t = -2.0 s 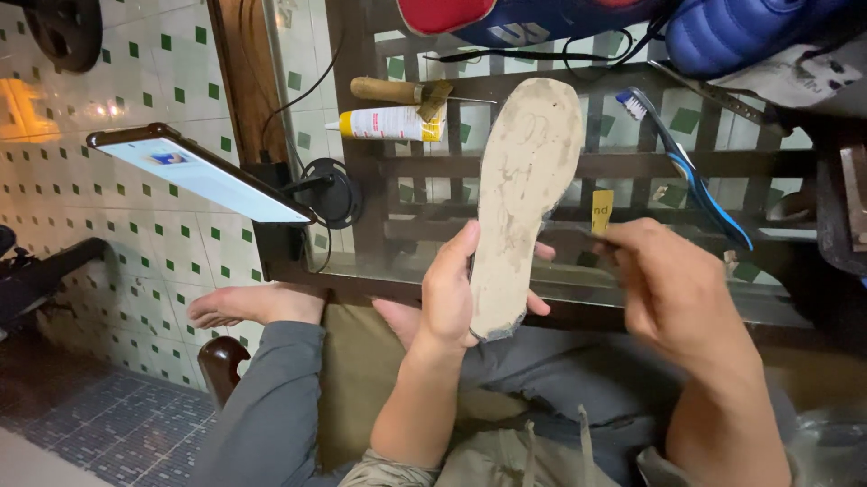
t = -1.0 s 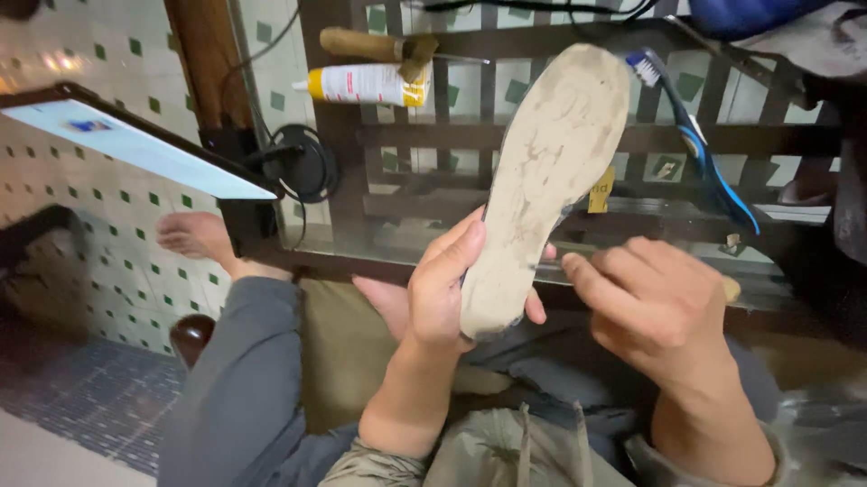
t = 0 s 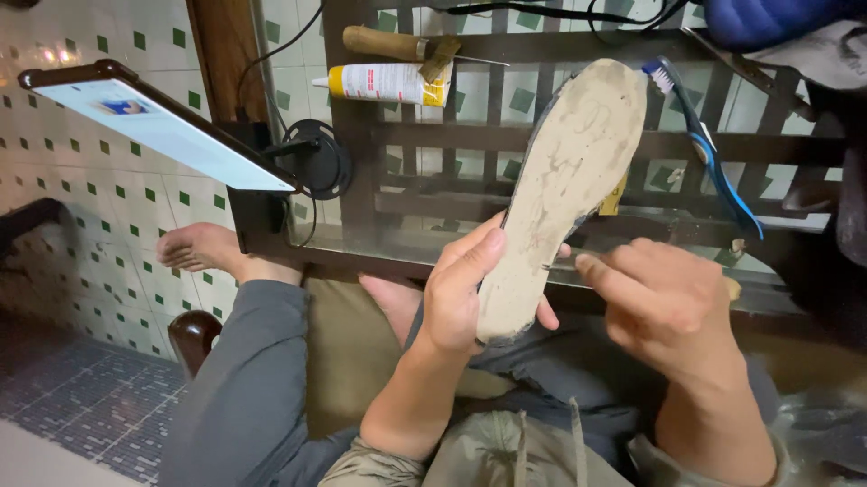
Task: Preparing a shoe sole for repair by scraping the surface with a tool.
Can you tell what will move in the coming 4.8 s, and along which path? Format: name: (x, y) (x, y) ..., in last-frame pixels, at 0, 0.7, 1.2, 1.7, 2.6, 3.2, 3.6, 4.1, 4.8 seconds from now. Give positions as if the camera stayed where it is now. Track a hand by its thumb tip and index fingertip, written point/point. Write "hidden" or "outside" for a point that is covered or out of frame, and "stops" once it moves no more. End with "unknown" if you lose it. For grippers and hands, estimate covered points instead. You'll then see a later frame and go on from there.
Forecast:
beige shoe sole: (555, 200) (557, 196) (557, 185) (554, 184) (550, 185) (551, 180) (554, 183) (552, 183) (549, 178)
wooden-handled metal scraping tool: (568, 268) (574, 251) (564, 257) (566, 252) (560, 265) (559, 265) (565, 256) (571, 245) (563, 253)
left hand: (492, 231)/(548, 208) (491, 228)/(547, 206) (483, 228)/(540, 201) (479, 228)/(538, 204) (481, 226)/(536, 200) stops

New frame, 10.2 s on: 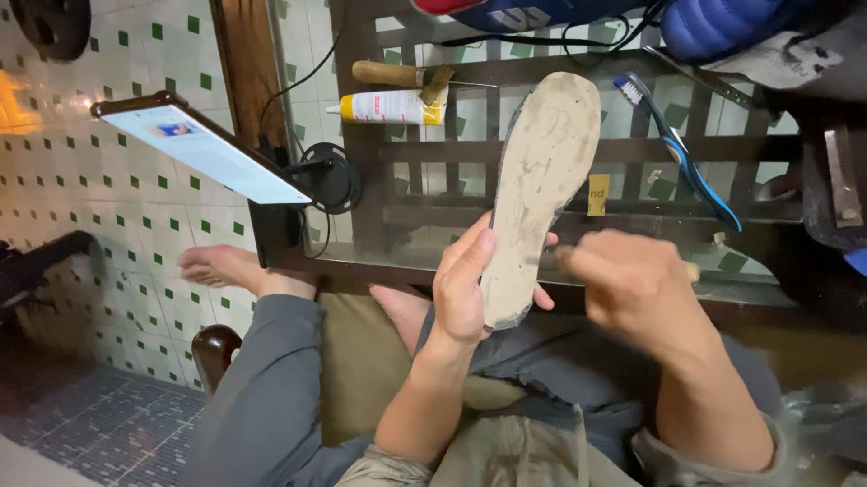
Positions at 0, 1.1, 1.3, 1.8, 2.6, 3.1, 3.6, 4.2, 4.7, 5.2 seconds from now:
beige shoe sole: (535, 198) (529, 198) (526, 199) (525, 195) (527, 194) (521, 194) stops
wooden-handled metal scraping tool: (553, 254) (546, 269) (548, 267) (546, 263) (539, 261) (540, 249) (535, 256) (542, 236) (535, 262) (541, 259)
left hand: (481, 230)/(530, 205) (478, 228)/(524, 199) (477, 228)/(523, 199) (478, 226)/(521, 196) (477, 225)/(523, 197) (474, 226)/(517, 195) (473, 224)/(517, 193) stops
right hand: (592, 274)/(569, 262) (593, 277)/(568, 258) (593, 275)/(566, 260) (591, 273)/(571, 259) (581, 274)/(561, 253) (581, 265)/(558, 247) (583, 263)/(555, 246) (582, 248)/(562, 237) (582, 262)/(557, 248) (589, 261)/(563, 249)

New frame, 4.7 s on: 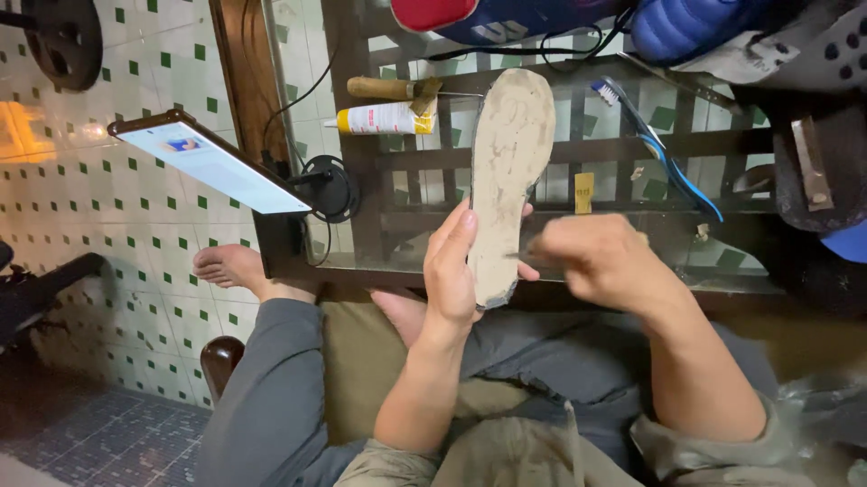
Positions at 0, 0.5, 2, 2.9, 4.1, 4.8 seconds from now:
beige shoe sole: (505, 187) (508, 186) (522, 167) (487, 140) stops
wooden-handled metal scraping tool: (527, 254) (532, 251) (535, 240) (605, 181) (522, 230) (526, 228)
left hand: (466, 212)/(503, 182) (465, 212)/(506, 184) (480, 203)/(518, 179) (486, 202)/(512, 163) (451, 196)/(509, 164) (458, 199)/(516, 174)
right hand: (571, 253)/(546, 240) (578, 252)/(552, 241) (573, 250)/(549, 240) (561, 186)/(560, 191) (558, 240)/(533, 223) (566, 245)/(540, 220)

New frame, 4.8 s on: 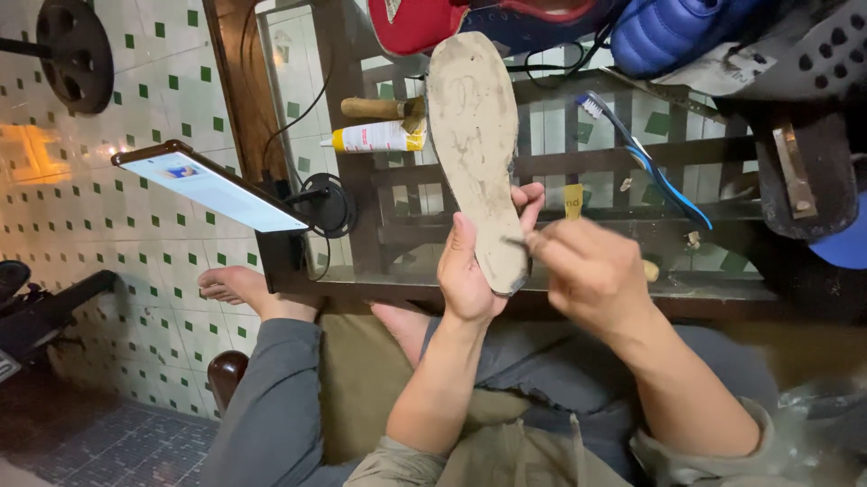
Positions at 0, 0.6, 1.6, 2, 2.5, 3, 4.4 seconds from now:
beige shoe sole: (480, 160) (478, 162) (486, 165) (489, 166) (496, 174) (497, 177) (512, 213)
wooden-handled metal scraping tool: (522, 242) (531, 231) (527, 243) (507, 268) (512, 266) (511, 265) (533, 257)
left hand: (453, 215)/(510, 189) (449, 217)/(504, 190) (456, 215)/(511, 191) (458, 214)/(515, 193) (463, 210)/(518, 193) (464, 211)/(520, 195) (452, 248)/(498, 222)
right hand: (562, 258)/(535, 234) (564, 252)/(542, 233) (552, 258)/(531, 241) (544, 270)/(522, 252) (550, 273)/(526, 251) (549, 268)/(524, 249) (577, 265)/(550, 246)

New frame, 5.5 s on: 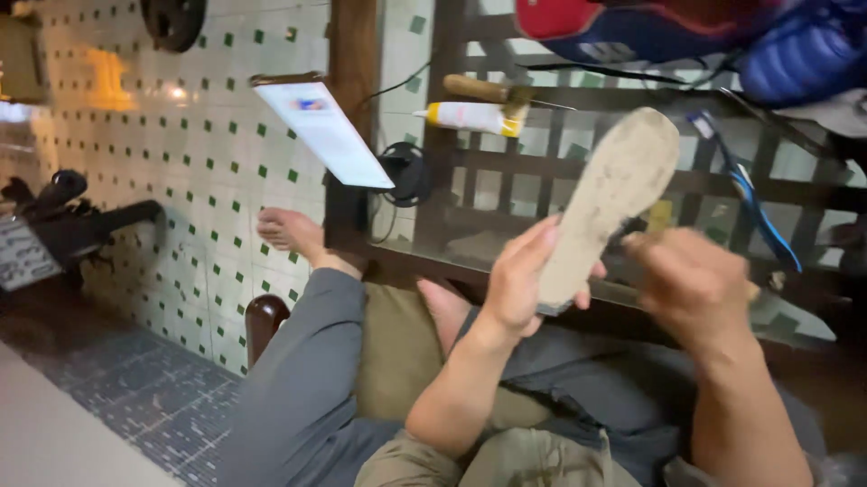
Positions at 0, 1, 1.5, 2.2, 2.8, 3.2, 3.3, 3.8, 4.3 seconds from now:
beige shoe sole: (606, 207) (592, 209) (596, 204) (598, 207) (597, 210) (591, 208) (594, 202) (594, 206) (586, 210)
wooden-handled metal scraping tool: (627, 241) (627, 223) (641, 207) (611, 247) (632, 230) (640, 207) (612, 242) (626, 217) (626, 211)
right hand: (660, 258)/(641, 239) (653, 241)/(631, 231) (667, 232)/(647, 211) (643, 239)/(632, 242) (643, 226)/(643, 238) (653, 216)/(648, 225) (635, 231)/(629, 239) (641, 232)/(629, 231) (651, 233)/(633, 218)

